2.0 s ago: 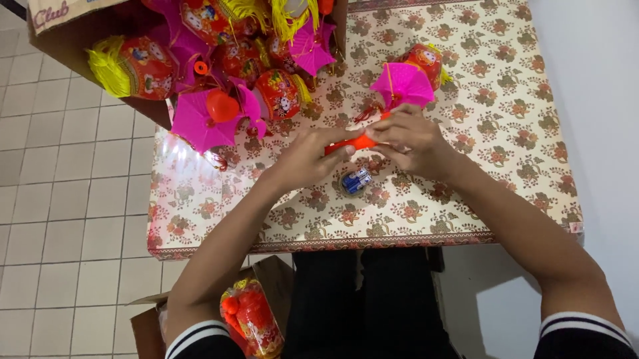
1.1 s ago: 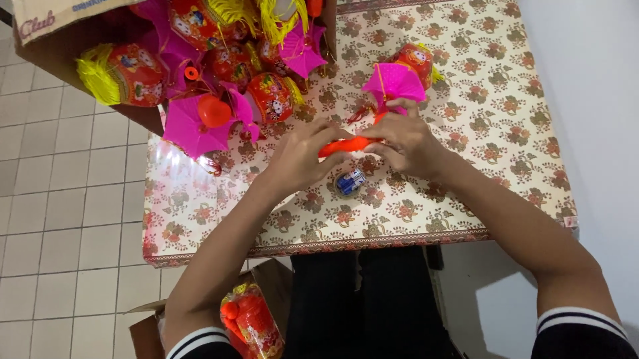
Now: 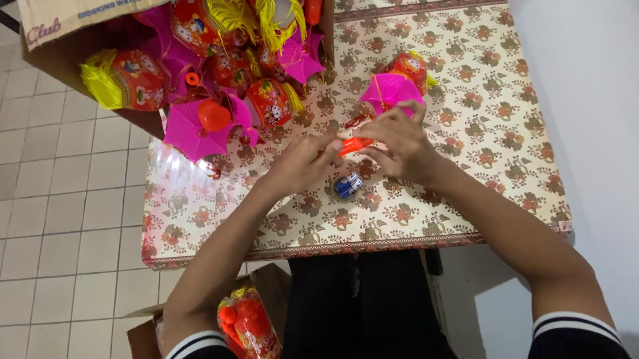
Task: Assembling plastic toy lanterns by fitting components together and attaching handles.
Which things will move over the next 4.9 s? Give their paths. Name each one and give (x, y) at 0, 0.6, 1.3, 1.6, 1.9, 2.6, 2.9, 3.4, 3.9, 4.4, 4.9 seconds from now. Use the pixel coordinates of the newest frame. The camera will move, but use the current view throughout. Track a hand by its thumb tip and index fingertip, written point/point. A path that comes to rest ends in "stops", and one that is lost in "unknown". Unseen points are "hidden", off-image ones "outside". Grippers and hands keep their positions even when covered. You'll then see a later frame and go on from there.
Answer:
red toy lantern with pink roof and yellow tassel: (401, 84) (401, 84) (394, 85) (387, 91) (383, 100) (400, 77) (439, 55) (500, 25) (507, 31) stops
orange plastic lantern handle: (348, 148) (342, 150) (323, 120) (314, 112) (297, 99) (349, 102) (403, 83) (472, 51) (462, 51) stops
red toy lantern with pink roof and yellow tassel: (265, 106) (265, 106) (265, 106) (265, 106) (265, 106) (265, 106) (265, 106) (265, 106) (265, 106) (277, 103) (299, 112)
red toy lantern with pink roof and yellow tassel: (200, 128) (200, 128) (200, 128) (200, 128) (200, 128) (200, 128) (200, 128) (200, 128) (200, 128) (217, 119) (193, 119)
left hand: (340, 151)/(341, 158) (342, 157)/(346, 149) (324, 128)/(325, 123) (318, 125)/(323, 107) (296, 111)/(309, 110) (346, 95)/(349, 96) (398, 72)/(396, 79) (463, 65)/(466, 62) (373, 138)/(346, 142) (268, 159)/(246, 148) (246, 155)/(227, 131)
right hand: (359, 150)/(357, 136) (352, 155)/(352, 142) (411, 96)/(398, 69) (388, 121)/(386, 68) (388, 119)/(388, 83) (391, 92)/(412, 55) (423, 75)/(461, 29) (483, 43)/(523, 14) (412, 87)/(423, 66) (289, 132)/(266, 83) (289, 144)/(293, 94)

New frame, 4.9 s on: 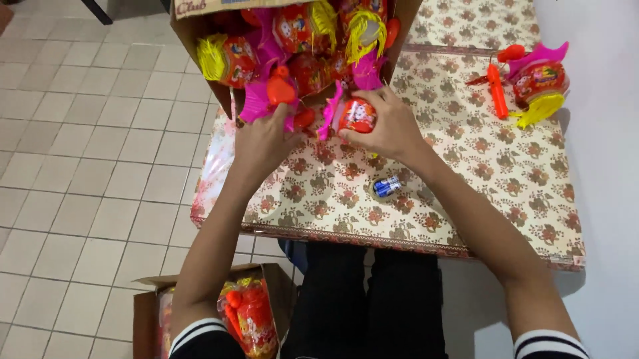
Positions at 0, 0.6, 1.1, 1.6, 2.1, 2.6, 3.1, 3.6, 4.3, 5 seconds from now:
red toy lantern with pink roof and yellow tassel: (352, 115) (398, 120) (428, 103) (439, 115) (433, 127) (431, 120) (465, 97) (458, 98) (466, 95) (466, 95)
orange plastic lantern handle: hidden hidden (330, 118) (330, 118) (330, 118) (330, 118) (361, 122) (387, 126) (398, 148) (399, 149)
red toy lantern with pink roof and yellow tassel: (269, 101) (278, 106) (283, 106) (284, 125) stops
left hand: (302, 140)/(291, 117) (294, 118)/(282, 82) (287, 104)/(274, 78) (382, 158)/(376, 96) (415, 167)/(420, 96) (405, 165)/(404, 94) (355, 133)/(364, 111) (389, 132)/(384, 118) (396, 162)/(396, 139) (396, 157)/(399, 141)
right hand: (342, 138)/(354, 97) (395, 130)/(396, 100) (431, 113)/(435, 85) (451, 122)/(447, 94) (426, 146)/(434, 108) (432, 131)/(433, 105) (484, 95)/(467, 95) (446, 112)/(473, 76) (402, 156)/(405, 139) (404, 152)/(410, 143)

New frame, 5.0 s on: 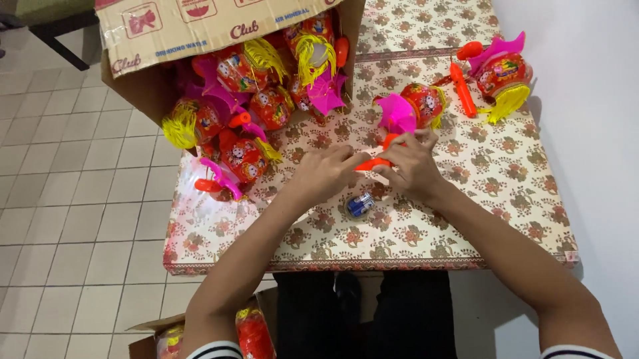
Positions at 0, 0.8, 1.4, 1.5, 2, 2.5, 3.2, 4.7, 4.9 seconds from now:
orange plastic lantern handle: (363, 167) (362, 164) (359, 171) (355, 171) (340, 146) (320, 149) (351, 157) (363, 163) (363, 165)
blue and white battery: (359, 202) (359, 202) (359, 202) (359, 202) (359, 202) (358, 203) (384, 153) (385, 155) hidden
blue and white battery: (362, 207) (362, 207) (362, 207) (362, 207) (362, 207) (361, 208) (384, 162) hidden hidden
left hand: (365, 173)/(364, 157) (359, 164)/(357, 157) (364, 178)/(359, 165) (364, 177)/(358, 169) (351, 149)/(349, 136) (318, 124)/(332, 140) (359, 164)/(365, 147) (372, 170)/(376, 155) (372, 172)/(375, 158)
right hand: (372, 167)/(378, 156) (364, 171)/(370, 155) (366, 173)/(367, 164) (367, 173)/(369, 166) (371, 174)/(372, 168) (358, 219)/(352, 199) (383, 161)/(386, 149) (388, 160)/(396, 156) (375, 166)/(379, 160)

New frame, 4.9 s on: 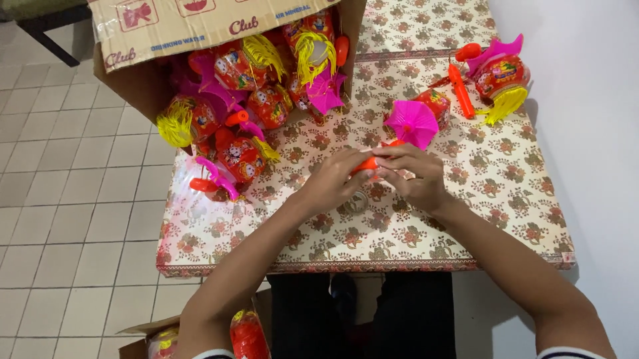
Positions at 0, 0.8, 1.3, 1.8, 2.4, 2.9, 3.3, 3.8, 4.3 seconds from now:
left hand: (371, 173)/(374, 159) (357, 175)/(359, 165) (360, 177)/(361, 165) (358, 178)/(362, 160) (365, 170)/(371, 152) (361, 175)/(364, 153) (361, 173)/(364, 153) (361, 176)/(354, 164) (362, 170)/(359, 170)

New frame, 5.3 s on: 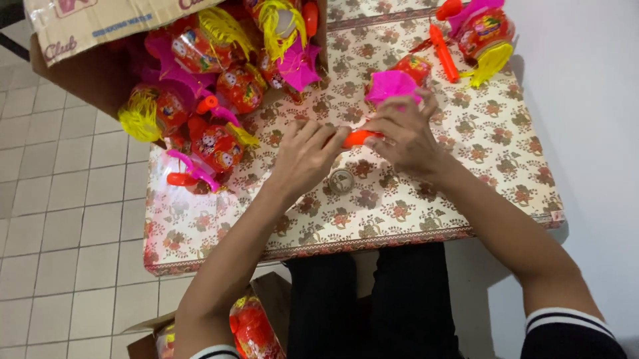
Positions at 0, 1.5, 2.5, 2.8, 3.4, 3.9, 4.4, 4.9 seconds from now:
red toy lantern with pink roof and yellow tassel: (401, 80) (381, 91) (394, 80) (394, 81) (388, 80) (388, 87) stops
orange plastic lantern handle: (352, 140) (316, 108) (316, 116) (317, 115) (341, 139) (347, 146) (349, 144) (351, 149)
left hand: (348, 143)/(345, 130) (309, 120)/(319, 110) (316, 121)/(315, 109) (323, 120)/(315, 109) (340, 149)/(336, 130) (349, 156)/(345, 141) (345, 154)/(342, 139) (342, 153)/(340, 144)
right hand: (368, 134)/(367, 127) (375, 113)/(395, 72) (384, 102)/(404, 56) (385, 104)/(405, 58) (389, 102)/(396, 62) (354, 154)/(351, 135) stops

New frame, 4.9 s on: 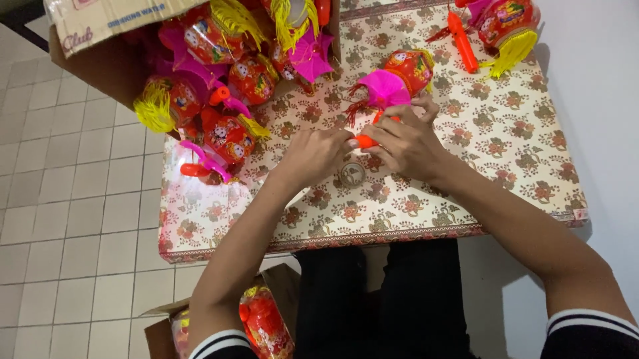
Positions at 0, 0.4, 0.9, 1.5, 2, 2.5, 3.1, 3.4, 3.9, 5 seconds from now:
orange plastic lantern handle: (360, 142) (357, 134) (357, 139) (358, 142) (356, 147) (355, 145) (349, 136) (325, 121) (345, 141) (325, 119)
blue and white battery: hidden hidden hidden hidden hidden hidden (363, 131) (360, 152) (352, 172) (352, 172)
left hand: (351, 146)/(349, 137) (352, 141)/(350, 129) (351, 148)/(343, 134) (351, 150)/(346, 140) (354, 149)/(347, 148) (354, 147)/(352, 148) (348, 138)/(351, 136) (327, 124)/(328, 123) (348, 147)/(348, 135) (331, 122)/(326, 112)
right hand: (365, 149)/(364, 129) (365, 140)/(369, 125) (365, 145)/(370, 130) (365, 144)/(374, 140) (362, 146)/(369, 146) (364, 143)/(372, 146) (367, 135)/(369, 125) (371, 147)/(370, 139) (360, 153)/(362, 141) (375, 167)/(373, 156)

